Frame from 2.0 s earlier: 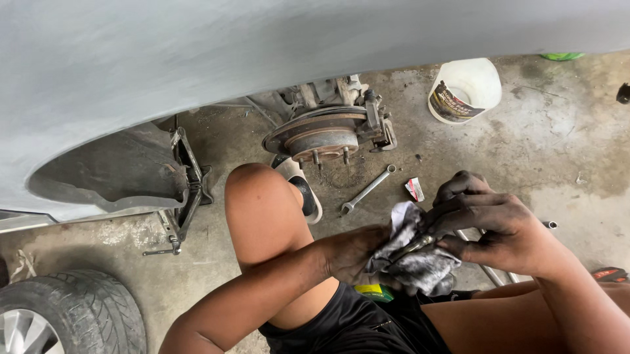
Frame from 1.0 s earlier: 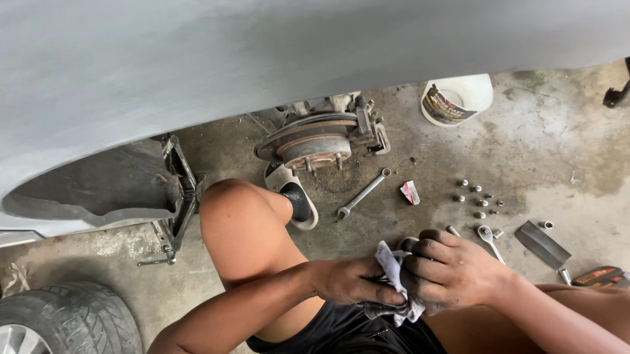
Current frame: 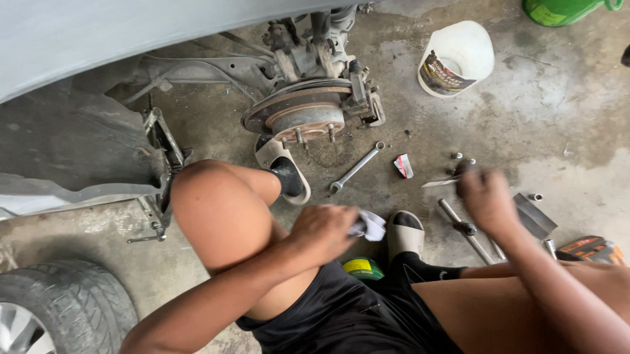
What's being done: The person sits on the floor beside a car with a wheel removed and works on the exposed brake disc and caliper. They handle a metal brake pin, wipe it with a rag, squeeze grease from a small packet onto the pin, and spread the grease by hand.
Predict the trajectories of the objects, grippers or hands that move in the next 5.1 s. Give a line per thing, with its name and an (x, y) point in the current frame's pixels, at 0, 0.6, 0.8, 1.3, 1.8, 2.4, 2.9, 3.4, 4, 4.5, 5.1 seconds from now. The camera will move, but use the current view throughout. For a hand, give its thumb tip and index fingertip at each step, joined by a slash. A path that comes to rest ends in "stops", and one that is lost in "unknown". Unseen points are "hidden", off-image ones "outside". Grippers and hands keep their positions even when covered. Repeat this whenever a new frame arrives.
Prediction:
grease-stained white rag: (368, 225) (384, 221) (370, 217) (381, 223) (357, 208) (365, 198) (366, 196) (359, 194) (381, 212) (355, 209) (363, 249)
metal brake caliper pin: (441, 182) (446, 176) (448, 173) hidden hidden hidden hidden (378, 210) (372, 204) (376, 202) (380, 199)
left hand: (362, 227)/(360, 220) (395, 228)/(391, 233) (374, 228)/(368, 222) (383, 217)/(402, 210) (354, 184)/(366, 197) (366, 190)/(375, 185) (372, 195)/(365, 179) (349, 188)/(344, 173) (383, 220)/(385, 189) (352, 202)/(351, 206) (365, 224)/(346, 208)
right hand: (453, 176)/(454, 187) (405, 216)/(402, 210) (466, 175)/(464, 172) (398, 222)/(395, 205) (419, 182)/(406, 179) (422, 181)/(413, 180) (386, 216)/(389, 201) (390, 227)/(392, 208) (403, 204)/(386, 198) (365, 228)/(359, 221) (392, 211)/(385, 214)

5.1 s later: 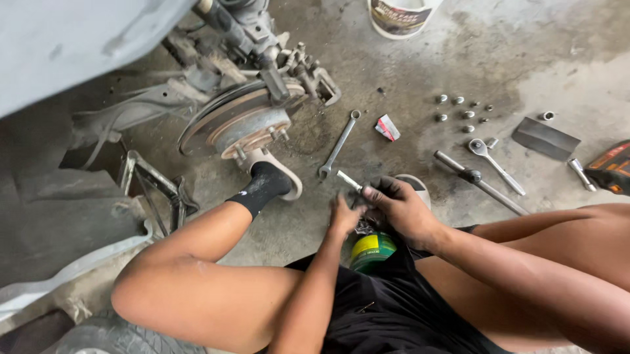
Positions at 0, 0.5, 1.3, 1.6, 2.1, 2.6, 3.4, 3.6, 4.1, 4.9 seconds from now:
grease-stained white rag: (366, 225) (351, 218) stops
metal brake caliper pin: (351, 182) (295, 199) (248, 157) (248, 136) (248, 105) (250, 116) (235, 129) (246, 133) (223, 135) (235, 135)
red, white and black grease packet: (387, 128) (383, 122) (298, 124) (257, 71) (295, 83) (288, 85) (287, 105) (292, 102) (288, 112) (281, 108)
left hand: (362, 199)/(341, 188) (288, 192)/(302, 192) (304, 177)/(276, 135) (253, 111)/(227, 79) (273, 106)/(256, 75) (267, 119)/(258, 96) (262, 128)/(259, 108) (262, 120)/(266, 107) (255, 129)/(257, 117) (258, 123)/(263, 118)
right hand: (366, 191)/(362, 195) (367, 141)/(377, 122) (319, 167)/(311, 152) (280, 102)/(285, 94) (303, 86)/(302, 87) (300, 103)/(304, 100) (297, 115)/(306, 126) (301, 117)/(312, 114) (297, 119)/(310, 117) (293, 132)/(304, 127)

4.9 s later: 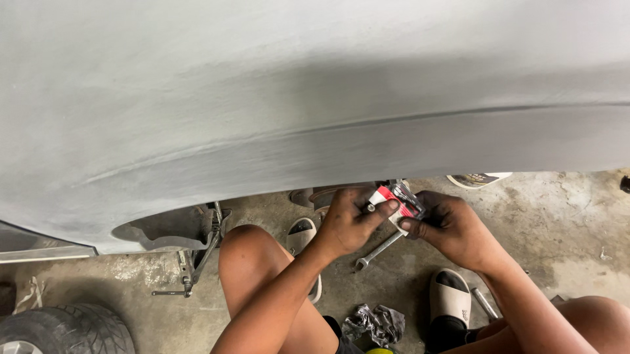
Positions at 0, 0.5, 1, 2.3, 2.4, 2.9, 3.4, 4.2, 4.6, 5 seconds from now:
metal brake caliper pin: (370, 207) (384, 208) (389, 206) (384, 208) (383, 210) (372, 213) (383, 222) (364, 217) (367, 215) (372, 216)
red, white and black grease packet: (396, 204) (404, 191) (398, 195) (397, 196) (398, 197) (412, 193) (413, 191) (396, 208) (396, 203) (396, 208)
left hand: (396, 207)/(393, 205) (405, 215)/(402, 200) (395, 212)/(395, 200) (406, 208)/(402, 213) (409, 216)/(407, 214) (400, 209)/(403, 206) (404, 212)/(401, 211) (395, 215)/(392, 204) (389, 201)/(384, 202) (393, 213)/(387, 202)
right hand: (407, 223)/(411, 224) (415, 207)/(414, 208) (405, 217)/(404, 210) (406, 219)/(402, 218) (407, 212)/(403, 217) (422, 200)/(417, 199) (408, 203)/(398, 198) (405, 216)/(409, 217) (402, 213)/(401, 212) (404, 212)/(405, 208)

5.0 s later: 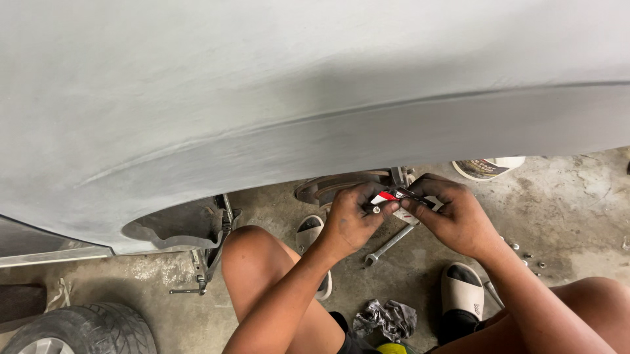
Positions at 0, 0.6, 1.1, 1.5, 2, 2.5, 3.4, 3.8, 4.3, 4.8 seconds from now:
metal brake caliper pin: (376, 209) (377, 178) (389, 176) (396, 185) (400, 185) (403, 183) (408, 184) (399, 176) stops
red, white and black grease packet: (400, 202) (431, 176) (447, 163) (450, 171) (429, 179) (419, 181) (457, 166) (470, 165) (482, 157) (466, 169)
left hand: (396, 206)/(390, 196) (373, 190)/(381, 171) (386, 192)/(388, 178) (391, 195)/(391, 188) (394, 193)/(392, 187) (399, 193)/(396, 190) (393, 194)/(392, 189) (383, 189)/(383, 180) stops
right hand: (408, 205)/(409, 201) (426, 190)/(438, 159) (452, 165)/(452, 159) (444, 176)/(431, 178) (430, 184)/(433, 198) (420, 187)/(428, 193) (456, 168)/(447, 173) (458, 178)/(445, 168) (477, 157)/(469, 179) (459, 177)/(456, 146)

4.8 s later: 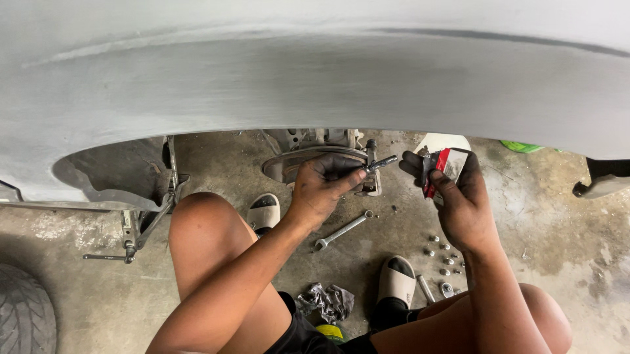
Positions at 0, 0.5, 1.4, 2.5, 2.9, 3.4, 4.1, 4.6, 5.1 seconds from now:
metal brake caliper pin: (379, 164) (380, 165) (382, 167) (391, 178) (393, 179) (392, 177) (395, 183) (397, 179) (394, 170)
red, white and black grease packet: (444, 169) (446, 169) (431, 181) (417, 179) (420, 178) (420, 176) (370, 246) stops
left hand: (361, 175)/(362, 168) (362, 175)/(363, 168) (364, 178)/(364, 170) (379, 190)/(374, 186) (379, 192)/(375, 186) (378, 190)/(374, 185) (377, 194)/(376, 184) (375, 193)/(374, 185) (363, 178)/(368, 180)
right hand: (437, 175)/(438, 146) (454, 168)/(439, 150) (426, 177)/(422, 165) (412, 179)/(417, 181) (416, 177)/(423, 181) (425, 180)/(427, 180) (427, 211)/(418, 177) (401, 218)/(387, 188) (404, 206)/(386, 183)

